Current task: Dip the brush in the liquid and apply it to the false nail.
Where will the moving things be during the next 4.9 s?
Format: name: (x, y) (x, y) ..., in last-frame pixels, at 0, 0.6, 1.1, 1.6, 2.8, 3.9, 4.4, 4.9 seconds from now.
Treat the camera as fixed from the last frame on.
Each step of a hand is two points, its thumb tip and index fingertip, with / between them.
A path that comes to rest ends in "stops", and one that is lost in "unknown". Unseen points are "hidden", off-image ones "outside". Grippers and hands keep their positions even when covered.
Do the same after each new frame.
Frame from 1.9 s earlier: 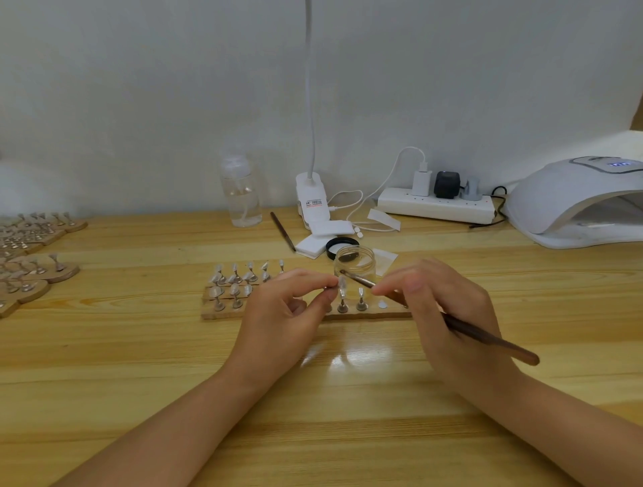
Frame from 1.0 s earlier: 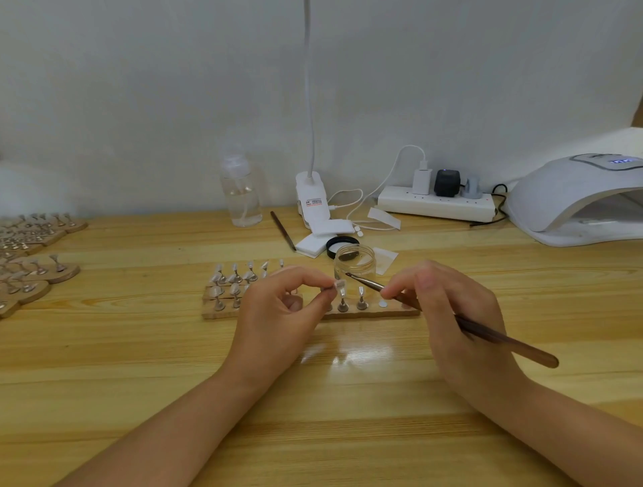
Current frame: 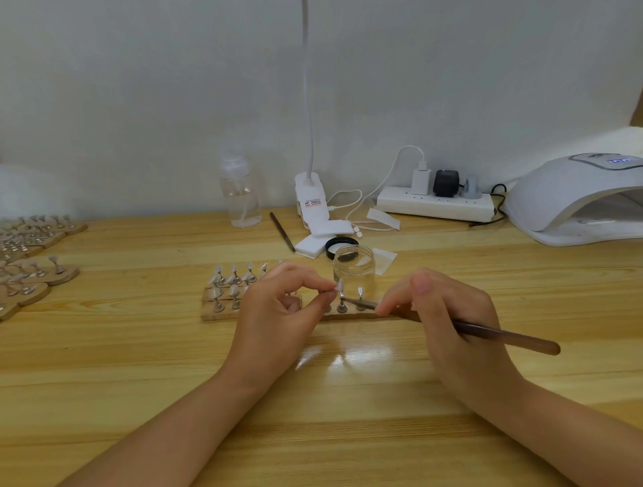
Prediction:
brown-handled nail brush: (451, 324) (445, 309) (433, 328) (447, 331) (448, 331) (453, 330) (436, 322) (452, 330)
left hand: (337, 294)/(343, 288) (335, 291)/(338, 289) (333, 290)/(337, 286) (334, 292)/(339, 287) (331, 285)/(343, 273) (331, 291)/(348, 282) stops
right hand: (415, 266)/(373, 302) (410, 266)/(383, 259) (391, 284)/(358, 304) (408, 280)/(365, 310) (408, 278)/(365, 306) (412, 277)/(372, 309) (405, 276)/(363, 295) (414, 275)/(375, 310)

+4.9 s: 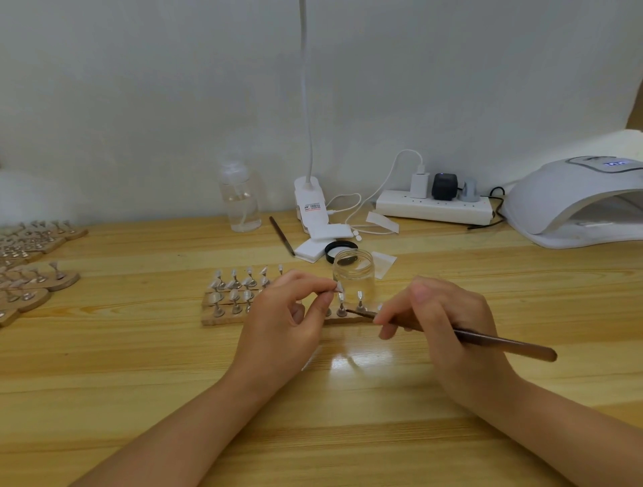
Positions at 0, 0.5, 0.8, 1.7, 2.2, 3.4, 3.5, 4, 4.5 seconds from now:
brown-handled nail brush: (451, 333) (437, 330) (436, 327) (439, 325) (440, 340) (415, 319) (416, 320) (436, 299) (429, 301)
false nail on metal stand: (335, 288) (334, 288) (333, 287) (331, 289) (330, 290) (356, 303) (356, 304) (384, 282) (383, 299)
left hand: (332, 296)/(348, 287) (329, 295)/(348, 286) (328, 295)/(347, 283) (334, 293)/(340, 289) (334, 293)/(340, 287) (361, 315)/(366, 282) (363, 318)/(369, 283) (349, 312)/(339, 271) (341, 315)/(333, 275)
right hand: (412, 279)/(375, 314) (399, 282)/(365, 308) (402, 278)/(362, 299) (405, 279)/(364, 302) (395, 288)/(361, 325) (355, 313)/(355, 288) (357, 313)/(357, 288) (376, 290)/(385, 268) (376, 301)/(377, 280)

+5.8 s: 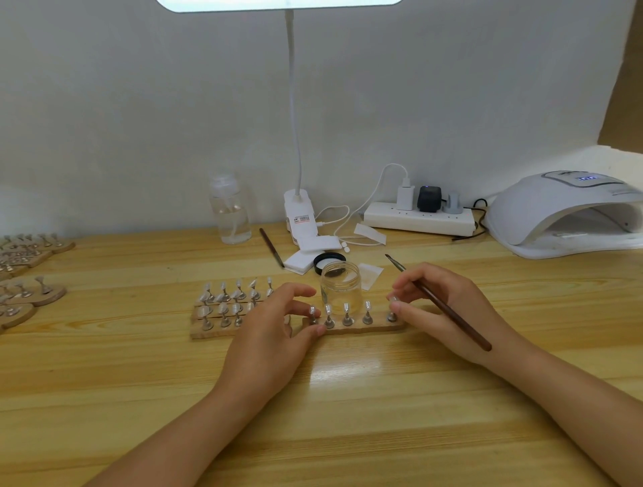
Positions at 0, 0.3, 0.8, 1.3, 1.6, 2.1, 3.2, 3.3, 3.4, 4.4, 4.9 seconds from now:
brown-handled nail brush: (438, 302) (443, 295) (400, 333) (439, 310) (428, 244) (355, 239) (433, 232) (439, 253) (442, 276) (439, 337) (424, 333)
false nail on metal stand: (393, 310) (399, 292) (349, 318) (333, 311) (323, 303) (320, 300) (323, 300) (323, 301) (325, 301) stops
left hand: (326, 324)/(321, 290) (328, 324)/(323, 290) (348, 329)/(357, 295) (337, 319)/(349, 311) (329, 314)/(336, 305) (326, 308)/(331, 302) (329, 311)/(337, 302) stops
right hand: (387, 306)/(389, 289) (391, 293)/(397, 275) (346, 327)/(350, 301) (397, 274)/(363, 272) (406, 208)/(358, 226) (313, 232)/(343, 245) (406, 196)/(411, 231) (413, 218)/(403, 241) (415, 245)/(394, 250) (417, 280)/(367, 310) (400, 283)/(358, 308)

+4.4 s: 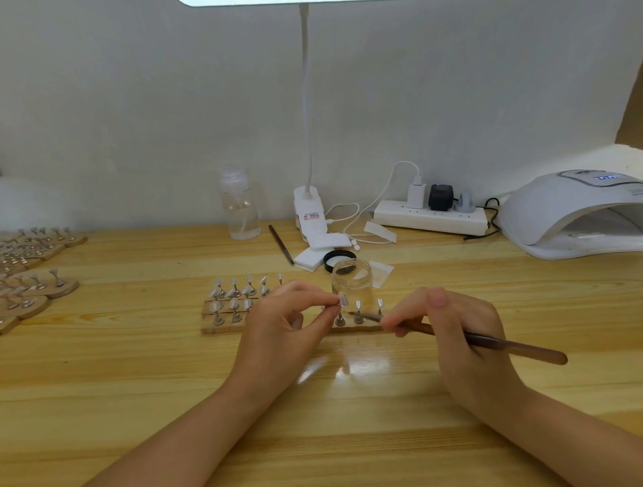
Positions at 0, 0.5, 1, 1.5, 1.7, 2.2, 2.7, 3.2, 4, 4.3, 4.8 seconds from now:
brown-handled nail brush: (457, 336) (441, 332) (449, 329) (451, 333) (437, 327) (454, 337) (438, 331) (444, 335) (457, 338) (452, 328) (440, 333)
right hand: (435, 278)/(383, 307) (418, 281)/(373, 305) (413, 281)/(377, 302) (414, 287)/(375, 315) (405, 286)/(369, 305) (420, 284)/(375, 315) (410, 286)/(369, 310) (411, 287)/(371, 308) (425, 286)/(382, 326) (427, 281)/(381, 299) (414, 287)/(371, 306)

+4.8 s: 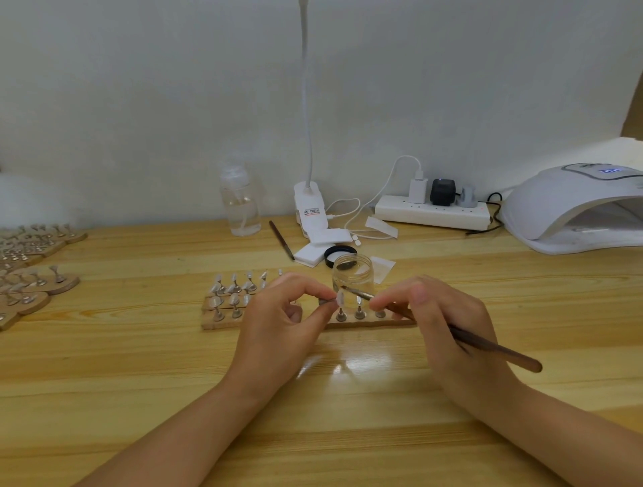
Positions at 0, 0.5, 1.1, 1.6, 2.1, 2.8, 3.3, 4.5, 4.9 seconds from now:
brown-handled nail brush: (442, 327) (451, 335) (458, 321) (446, 328) (427, 339) (434, 330) (450, 339) (447, 340) (445, 335)
right hand: (415, 281)/(372, 301) (419, 283)/(375, 313) (443, 265)/(376, 273) (409, 282)/(372, 300) (376, 304)/(359, 308) (399, 287)/(364, 309) (408, 289)/(374, 318) (403, 289)/(370, 322) (408, 287)/(371, 316)

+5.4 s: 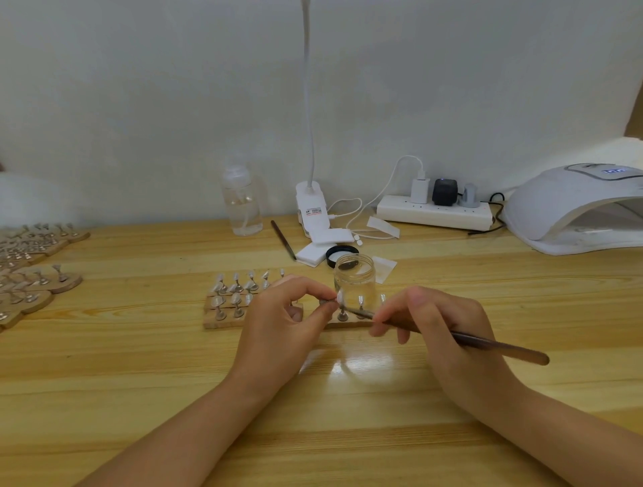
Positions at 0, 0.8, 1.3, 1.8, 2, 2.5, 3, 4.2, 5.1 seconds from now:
left hand: (339, 302)/(341, 301) (338, 304)/(342, 299) (339, 302)/(341, 301) (343, 299)/(353, 289) (337, 299)/(348, 285) (342, 299)/(350, 286) (340, 299)/(348, 286) (338, 301)/(350, 291) (339, 303)/(352, 293)
right hand: (407, 288)/(370, 320) (406, 287)/(370, 316) (410, 290)/(372, 323) (409, 282)/(371, 305) (416, 287)/(375, 321) (415, 283)/(373, 310) (408, 285)/(368, 312) (410, 284)/(371, 312) (422, 284)/(378, 318)

